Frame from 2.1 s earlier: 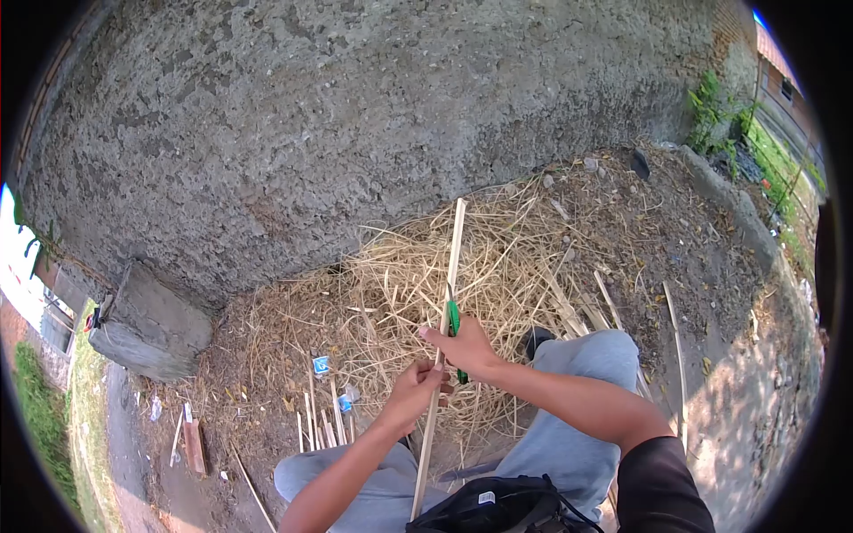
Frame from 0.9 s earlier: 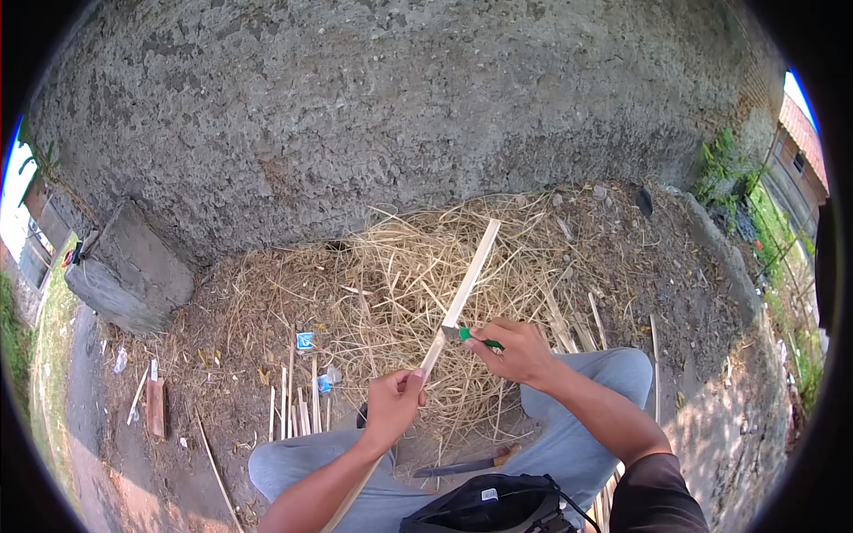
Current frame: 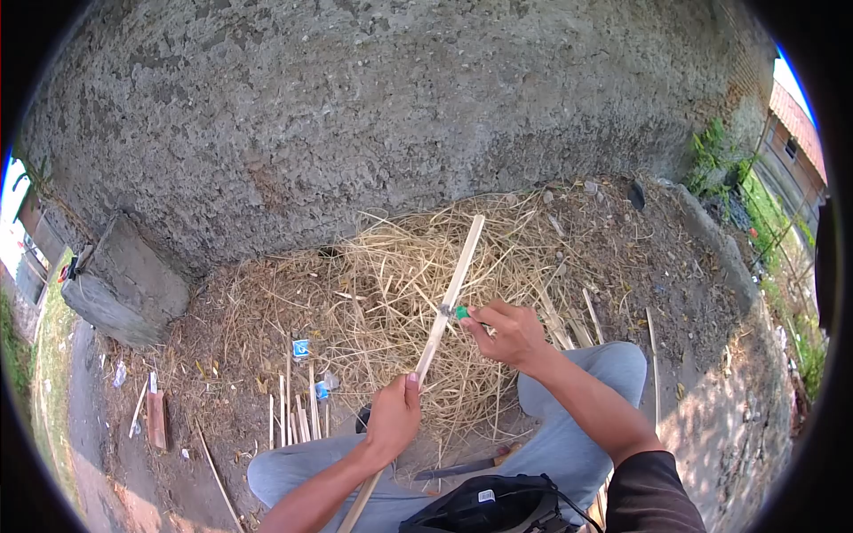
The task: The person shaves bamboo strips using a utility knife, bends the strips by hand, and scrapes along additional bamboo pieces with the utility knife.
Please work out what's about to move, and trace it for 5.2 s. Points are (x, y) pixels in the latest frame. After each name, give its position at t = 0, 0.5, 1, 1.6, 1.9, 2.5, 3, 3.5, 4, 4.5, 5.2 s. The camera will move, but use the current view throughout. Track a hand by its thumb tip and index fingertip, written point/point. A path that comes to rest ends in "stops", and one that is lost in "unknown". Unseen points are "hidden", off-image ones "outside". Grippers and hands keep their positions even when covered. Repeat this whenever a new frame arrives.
long bamboo strip: (422, 368) (434, 390) (423, 385) (417, 390) (406, 388) (410, 380) (410, 384) (416, 403) (402, 400) (411, 391) (404, 390)
green utility knife: (469, 316) (514, 274) (503, 266) (521, 266) (529, 266) (483, 307) (452, 347) (481, 306) (484, 289) (446, 355) (494, 292)
left hand: (416, 378)/(413, 397) (423, 398)/(421, 413) (415, 391)/(417, 410) (395, 401)/(396, 421) (403, 399)/(399, 415) (418, 386)/(419, 399) (426, 395)/(408, 410) (415, 421)/(406, 423) (401, 422)/(397, 422) (411, 414)/(403, 413) (403, 416)/(396, 418)
right hand: (470, 321)/(477, 314) (507, 271)/(513, 269) (499, 267)/(506, 268) (537, 247)/(544, 252) (514, 265)/(525, 271) (475, 310)/(484, 309) (442, 348)/(450, 346) (470, 306)/(476, 306) (474, 289)/(482, 296) (439, 362)/(446, 355) (487, 291)/(494, 296)

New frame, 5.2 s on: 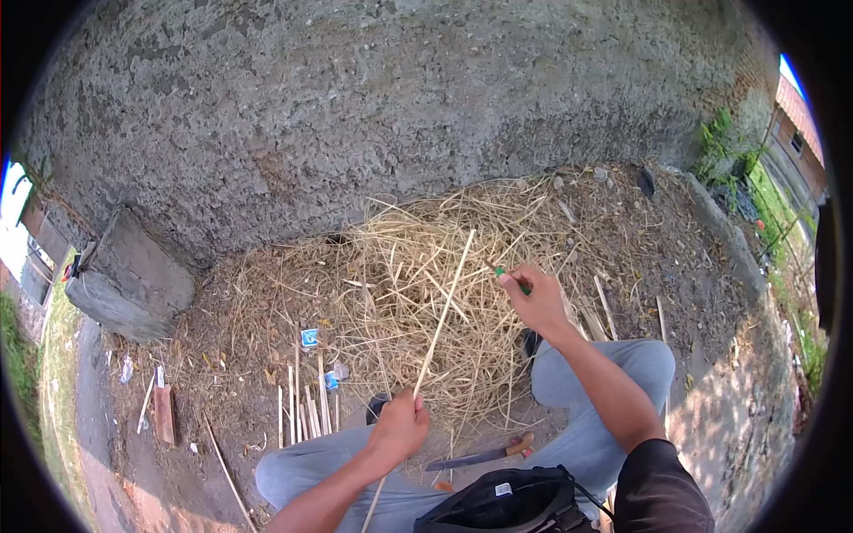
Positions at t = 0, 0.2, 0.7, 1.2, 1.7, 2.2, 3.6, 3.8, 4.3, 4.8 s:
long bamboo strip: (420, 381) (426, 379) (430, 375) (419, 377) (430, 378) (428, 379) (423, 375) (424, 374) (433, 397) (414, 376)
green utility knife: (512, 278) (470, 341) (467, 346) (542, 272) (468, 342) (472, 340) (465, 348) (458, 350) (541, 262) (457, 342)
left hand: (418, 409)/(412, 410) (428, 404)/(422, 400) (430, 400)/(426, 397) (419, 412)/(412, 411) (430, 400)/(422, 399) (429, 402)/(423, 399) (439, 387)/(424, 411) (442, 391)/(426, 409) (421, 435)/(410, 433) (422, 395)/(408, 397)
right hand: (504, 277)/(511, 282) (464, 342)/(474, 339) (459, 350)/(466, 346) (534, 266)/(538, 278) (461, 348)/(468, 341) (464, 345)/(472, 340) (457, 355)/(464, 346) (453, 358)/(459, 349) (530, 253)/(537, 262) (448, 345)/(458, 346)

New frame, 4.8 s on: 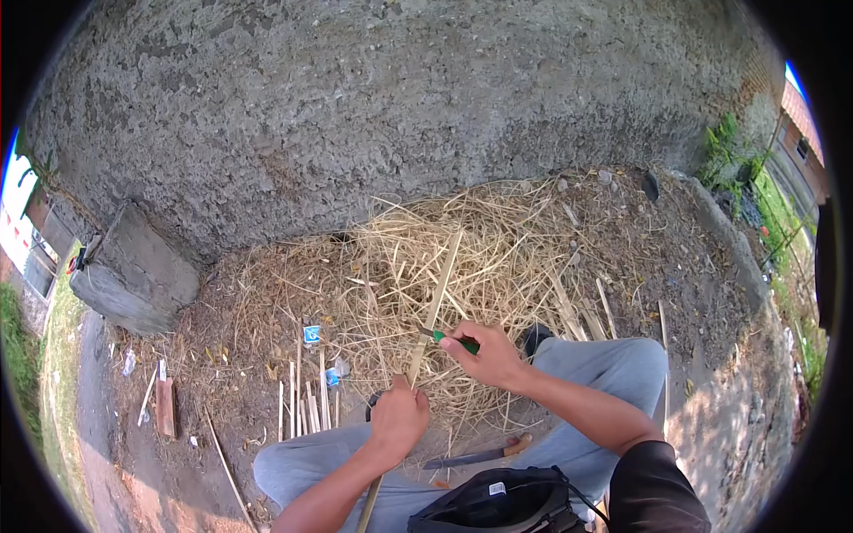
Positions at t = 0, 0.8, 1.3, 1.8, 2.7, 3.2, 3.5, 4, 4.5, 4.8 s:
long bamboo strip: (412, 373) (418, 386) (435, 396) (412, 372) (450, 352) (462, 360) (461, 365) (463, 371) stops
green utility knife: (454, 340) (456, 329) (492, 293) (538, 267) (528, 290) (529, 288) (546, 274) (551, 246) (557, 254) (548, 258)
left hand: (419, 392)/(406, 393) (418, 410)/(412, 409) (430, 422)/(425, 422) (410, 418)/(400, 423) (433, 377)/(444, 404) (447, 374)/(457, 399) (448, 379)/(455, 397) (451, 387)/(458, 407) stops
right hand: (446, 343)/(455, 344) (450, 332)/(456, 323) (485, 297)/(490, 299) (532, 260)/(538, 273) (503, 276)/(501, 286) (505, 279)/(505, 287) (529, 251)/(522, 262) (532, 229)/(530, 237) (537, 229)/(536, 241) (527, 238)/(525, 246)

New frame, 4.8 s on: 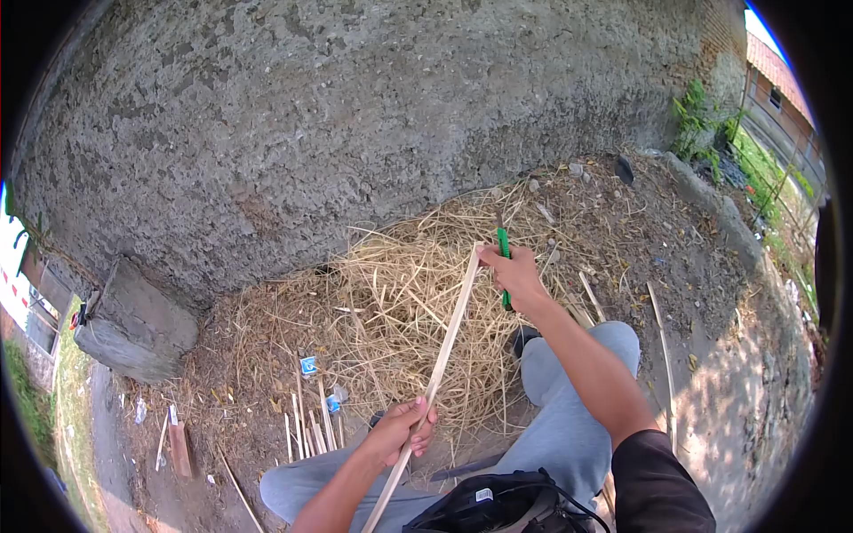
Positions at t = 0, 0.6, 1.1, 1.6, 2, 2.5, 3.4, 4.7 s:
long bamboo strip: (433, 386) (427, 383) (426, 386) (425, 388) (416, 387) (402, 386) (418, 401) (411, 399)
green utility knife: (505, 264) (494, 278) (493, 278) (490, 280) (481, 273) (426, 357) (453, 318) (443, 351)
left hand: (422, 396)/(433, 421) (411, 390)/(433, 418) (413, 390)/(434, 417) (413, 391)/(434, 417) (407, 386)/(423, 417) (423, 394)/(406, 408) (417, 420)/(413, 416) (423, 421)/(412, 423)
right hand: (481, 249)/(481, 257) (469, 264)/(469, 270) (463, 270)/(470, 274) (460, 275)/(467, 275) (467, 276)/(474, 266) (433, 366)/(428, 354) (448, 326)/(453, 322) (438, 356)/(449, 350)

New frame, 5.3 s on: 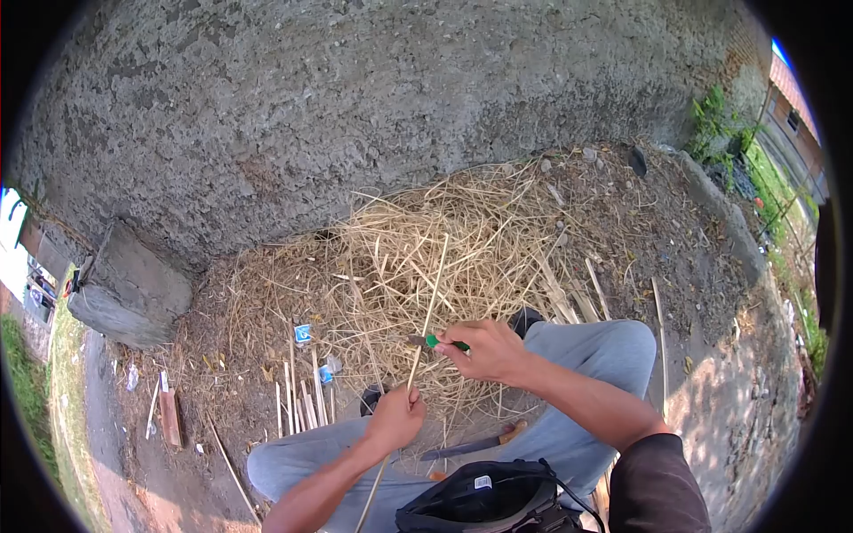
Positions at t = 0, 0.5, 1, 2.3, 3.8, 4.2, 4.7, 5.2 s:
long bamboo strip: (412, 377) (440, 390) (408, 367) (409, 381) (240, 158) (420, 128) (545, 145) (550, 163)
green utility knife: (444, 342) (522, 258) (479, 270) (447, 316) (467, 304) (456, 334) (456, 339) (467, 313)
left hand: (420, 404)/(411, 407) (421, 440)/(413, 438) (408, 375)/(406, 376) (414, 398)/(405, 399) (334, 283)/(323, 247) (439, 351)/(434, 335) (427, 360)/(418, 349) (423, 357)/(415, 346)
right hand: (443, 349)/(451, 344) (518, 259)/(526, 262) (476, 275)/(480, 281) (444, 322)/(450, 316) (449, 317)/(455, 306) (440, 341)/(441, 324) (436, 344)/(441, 333) (435, 315)/(455, 320)

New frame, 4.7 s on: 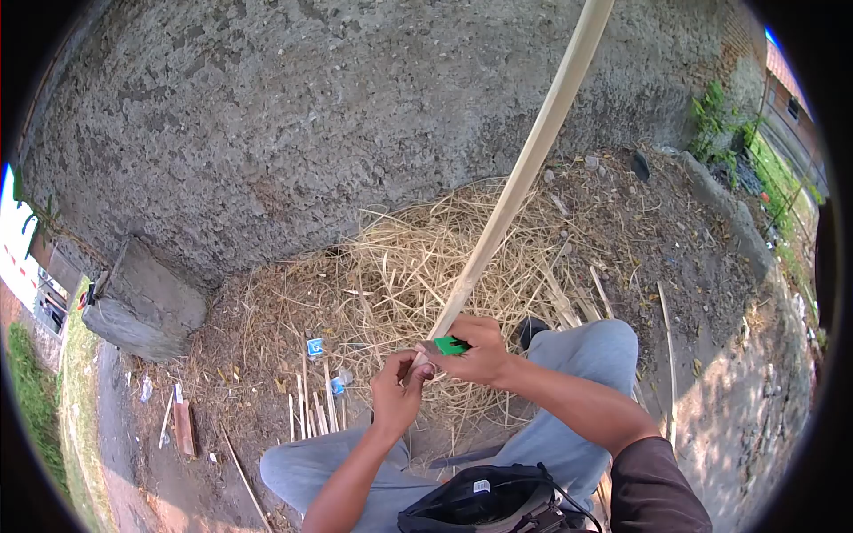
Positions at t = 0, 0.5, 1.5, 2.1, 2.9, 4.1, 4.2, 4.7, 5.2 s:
long bamboo strip: (530, 160) (535, 177) (535, 190) (523, 184) (494, 180) (437, 229) (440, 230) (434, 230) (454, 240)
green utility knife: (450, 346) (461, 321) (457, 320) (471, 296) (436, 341) (433, 360) (437, 348) (438, 301) (483, 301)
left hand: (427, 367)/(418, 357) (422, 364)/(413, 353) (402, 359)/(400, 360) (398, 365)/(397, 358) (430, 368)/(414, 364) (428, 389)/(416, 395) (429, 392)/(419, 396) (415, 392)/(411, 396) (444, 402)/(434, 408)
right hand: (432, 351)/(437, 341) (431, 324)/(450, 328) (428, 320)/(446, 333) (438, 301)/(447, 310) (415, 346)/(437, 345) (437, 371)/(438, 348) (441, 360)/(443, 341) (441, 309)/(442, 293) (487, 306)/(488, 294)

